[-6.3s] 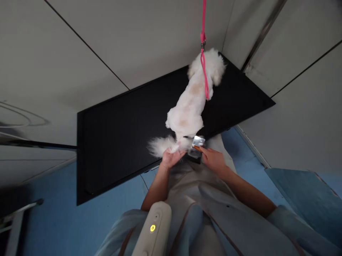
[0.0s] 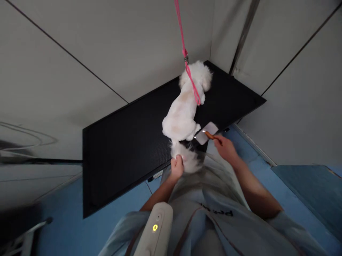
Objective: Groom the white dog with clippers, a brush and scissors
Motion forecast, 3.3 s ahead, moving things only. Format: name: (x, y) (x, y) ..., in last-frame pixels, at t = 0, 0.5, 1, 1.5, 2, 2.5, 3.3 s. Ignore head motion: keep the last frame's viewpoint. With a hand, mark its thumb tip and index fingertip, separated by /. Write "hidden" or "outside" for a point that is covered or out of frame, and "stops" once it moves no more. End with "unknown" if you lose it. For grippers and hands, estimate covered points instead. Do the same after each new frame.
slicker brush with orange handle: (207, 134) (176, 151) (187, 155) (199, 160) (201, 157) (220, 152) (196, 155)
left hand: (179, 151)/(180, 162) (160, 159)/(163, 163) (183, 140)/(184, 142) (190, 145)/(196, 147) (198, 146)/(203, 147) (194, 148)/(201, 148) (181, 157)/(181, 154)
right hand: (212, 141)/(209, 139) (181, 161)/(176, 153) unknown

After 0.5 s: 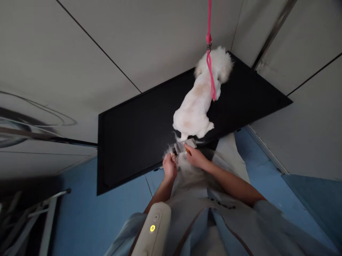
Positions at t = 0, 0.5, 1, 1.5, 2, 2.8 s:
slicker brush with orange handle: (185, 146) (196, 151) (208, 158) (211, 155) (232, 152) (206, 152)
left hand: (169, 151)/(171, 156) (192, 135)/(193, 137) (200, 142)/(205, 144) (208, 143)/(213, 145) (206, 146)/(212, 145) (190, 152)/(191, 150)

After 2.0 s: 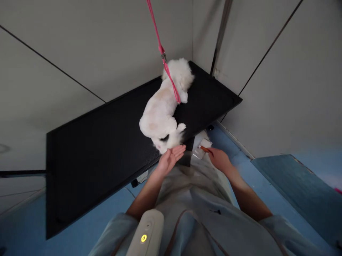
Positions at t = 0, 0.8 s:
slicker brush with orange handle: (202, 148) (177, 153)
left hand: (175, 147)/(183, 145) (162, 156)/(163, 154)
right hand: (205, 152)/(200, 150) (179, 159)/(178, 160)

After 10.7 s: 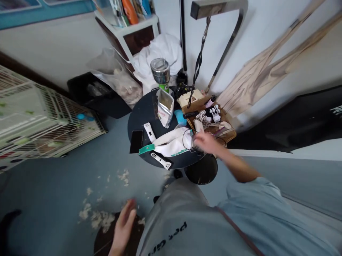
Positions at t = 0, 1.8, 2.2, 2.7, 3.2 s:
purple grooming comb: hidden (126, 210) (124, 207) (120, 218) outside
metal grooming scissors: hidden (212, 130) (211, 129) (187, 168) (136, 250)
left hand: (147, 204)/(145, 193) (127, 210)/(132, 208) (126, 208)/(130, 207) (116, 218)/(127, 212) outside
right hand: (195, 143)/(193, 144) (213, 126)/(213, 125) (216, 130)/(216, 127) unknown

